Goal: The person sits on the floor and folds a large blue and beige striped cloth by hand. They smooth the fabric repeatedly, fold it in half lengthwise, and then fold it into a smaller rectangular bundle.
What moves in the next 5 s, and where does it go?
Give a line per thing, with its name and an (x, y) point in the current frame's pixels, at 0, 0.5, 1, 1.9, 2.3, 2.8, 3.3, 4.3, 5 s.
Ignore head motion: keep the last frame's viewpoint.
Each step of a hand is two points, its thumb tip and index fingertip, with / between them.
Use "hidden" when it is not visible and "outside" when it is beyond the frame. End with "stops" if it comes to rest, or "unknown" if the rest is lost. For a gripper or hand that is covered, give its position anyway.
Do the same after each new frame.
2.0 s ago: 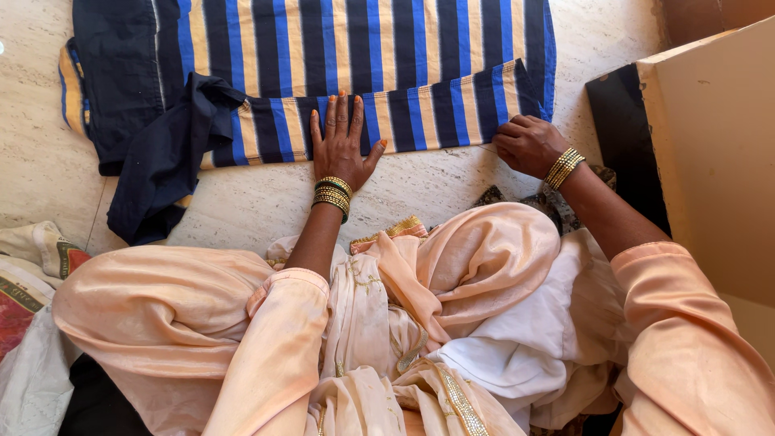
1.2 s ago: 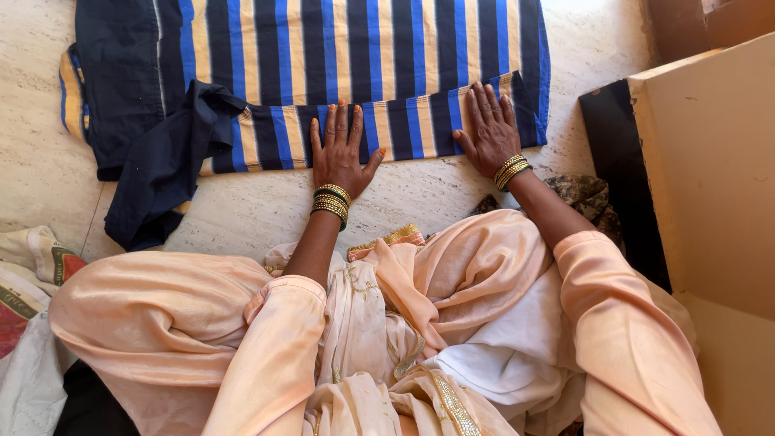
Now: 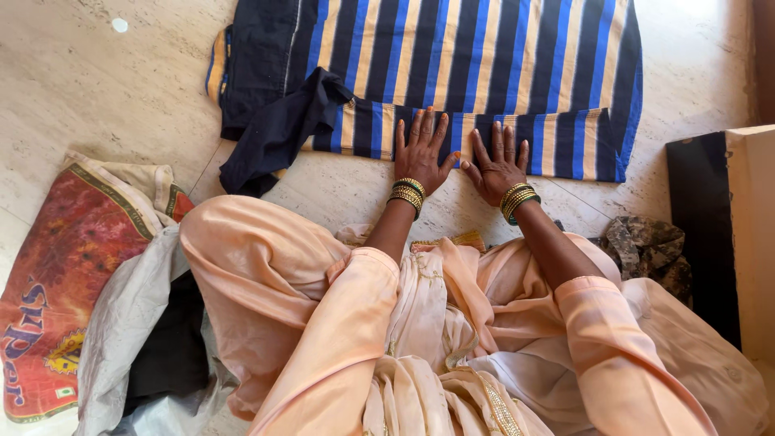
navy, blue and beige striped shirt: (434, 67) (436, 70) (437, 78) (433, 74) (434, 73) (437, 72) (438, 74) (436, 74) (419, 87)
left hand: (458, 152)/(442, 112) (431, 141)/(382, 104) (324, 136)/(301, 131) (340, 112)/(306, 109) (272, 64)/(276, 60) (294, 77)/(294, 81) (348, 120)/(298, 75) (287, 129)/(247, 138) (297, 146)/(258, 150)
right hand: (463, 164)/(476, 130) (463, 167)/(476, 133) (465, 167)/(478, 134) (466, 167)/(480, 134) (466, 168)/(479, 134) (467, 167)/(481, 134) (469, 169)/(483, 135) (468, 171)/(483, 135) (473, 182)/(476, 167)

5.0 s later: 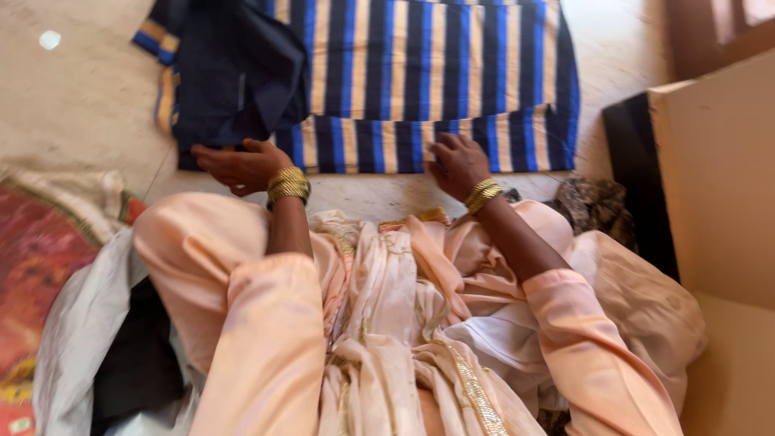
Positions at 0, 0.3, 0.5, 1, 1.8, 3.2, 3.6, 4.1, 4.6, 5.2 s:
navy, blue and beige striped shirt: (369, 79) (377, 83) (381, 83) (384, 82) (379, 82) (374, 99) (379, 100) (381, 101) (379, 95) (386, 92)
left hand: (254, 144)/(214, 150) (397, 147)/(376, 116) (401, 151)/(379, 120) (401, 152)/(379, 121) unknown
right hand: (429, 167)/(431, 152) (415, 179)/(417, 144) (440, 171)/(441, 137) (514, 150)/(530, 115) (527, 138)/(551, 108) (487, 176)/(481, 173) (462, 182)/(457, 185) (470, 179)/(465, 181) (501, 173)/(501, 175) (508, 171)/(505, 170)

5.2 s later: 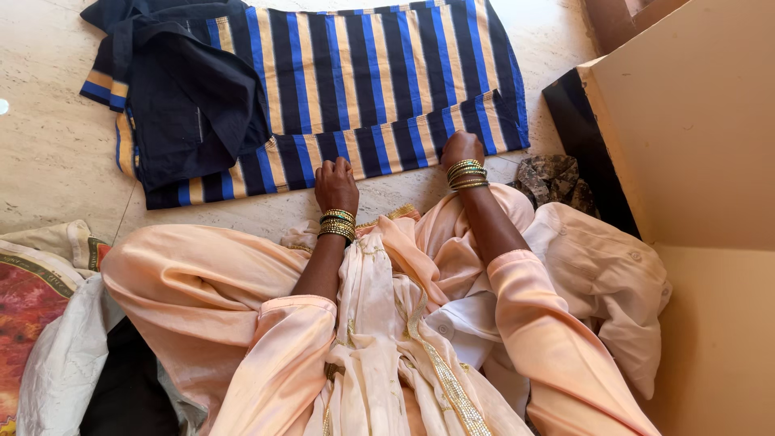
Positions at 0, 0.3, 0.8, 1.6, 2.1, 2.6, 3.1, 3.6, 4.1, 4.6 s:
navy, blue and beige striped shirt: (325, 97) (313, 110) (312, 99) (325, 101) (334, 107) (325, 100) (330, 103) (330, 101) (323, 99) (329, 93)
left hand: (350, 171)/(347, 171) (363, 158)/(347, 142) (375, 160)/(351, 130) (377, 156)/(352, 126) (308, 150)/(264, 144) (214, 93)/(175, 108) (327, 122)/(329, 117) (260, 120)/(243, 112) (380, 106)/(374, 95) (335, 151)/(333, 144)
right hand: (449, 150)/(447, 150) (405, 162)/(409, 140) (412, 155)/(417, 123) (408, 128)/(422, 102) (381, 154)/(390, 122) (382, 154)/(392, 121) (382, 153)/(393, 121) (382, 153)/(392, 120) (392, 147)/(401, 120) (478, 81)/(496, 85)

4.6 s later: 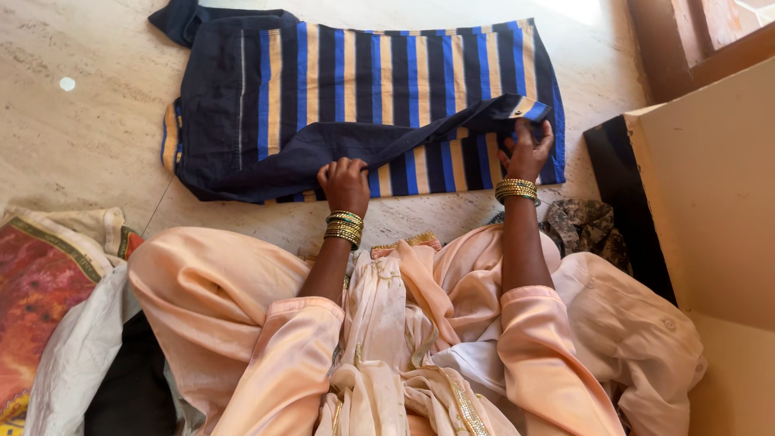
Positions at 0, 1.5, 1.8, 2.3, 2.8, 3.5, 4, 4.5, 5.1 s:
left hand: (365, 170)/(363, 163) (375, 185)/(370, 184) (379, 193)/(372, 175) (369, 185)/(370, 181) (364, 191)/(366, 188) (363, 190)/(366, 189) (329, 161)/(320, 147) (305, 123)/(305, 122) (306, 110)/(306, 110)
right hand: (524, 116)/(544, 119) (568, 129)/(572, 120) (525, 133)/(546, 105) (527, 111)/(529, 108) (543, 147)/(541, 145) (533, 166)/(538, 164) (441, 150)/(439, 132) (437, 128)/(437, 119) (442, 118)/(441, 119)

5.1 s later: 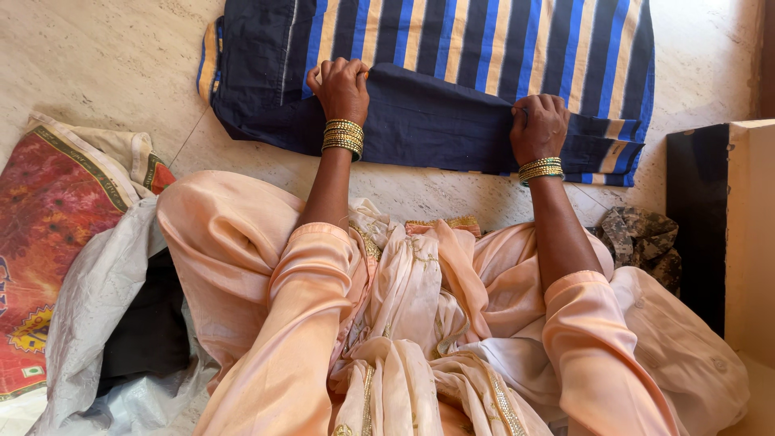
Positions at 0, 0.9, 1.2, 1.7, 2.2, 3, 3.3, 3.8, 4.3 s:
navy, blue and beige striped shirt: (429, 70) (438, 75) (424, 72) (435, 68) (430, 69) (436, 70) (440, 64) (440, 67) (443, 84)
left hand: (366, 71)/(367, 72) (358, 114)/(325, 98) (431, 134)/(420, 99) (435, 137)/(420, 102) (439, 136)/(423, 100) (460, 139)/(449, 101) (468, 169)/(467, 145) (463, 166)/(462, 160) (462, 174)/(462, 168)
right hand: (519, 108)/(518, 110) (469, 142)/(473, 131) (431, 161)/(441, 122) (477, 153)/(495, 115) (533, 134)/(565, 105) (580, 133)/(610, 108) (597, 177)/(596, 164) (608, 179)/(607, 168) (611, 189)/(612, 187)

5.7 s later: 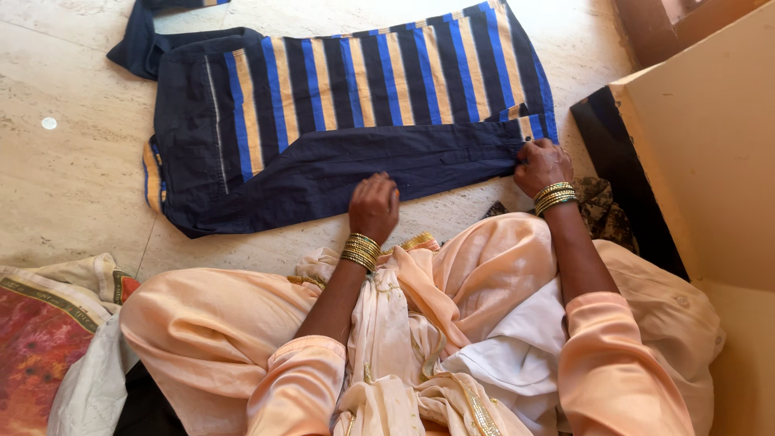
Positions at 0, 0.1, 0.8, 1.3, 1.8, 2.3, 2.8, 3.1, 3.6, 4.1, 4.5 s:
navy, blue and beige striped shirt: (349, 121) (350, 124) (346, 128) (346, 132) (337, 130) (342, 138) (338, 138) (340, 136) (334, 134) (323, 131) (330, 127)
left hand: (393, 191)/(390, 181) (384, 173)/(372, 154) (353, 175)/(329, 149) (287, 174)/(245, 167) (375, 179)/(354, 148) (342, 184)/(312, 159) (335, 190)/(306, 166) unknown
right hand: (523, 166)/(520, 157) (465, 160)/(471, 136) (412, 173)/(420, 137) (418, 166)/(433, 131) (383, 191)/(384, 153) (396, 184)/(405, 147) (415, 172)/(425, 134) (444, 156)/(454, 117) (484, 133)/(505, 103) (482, 131)/(505, 99) (355, 181)/(359, 142)

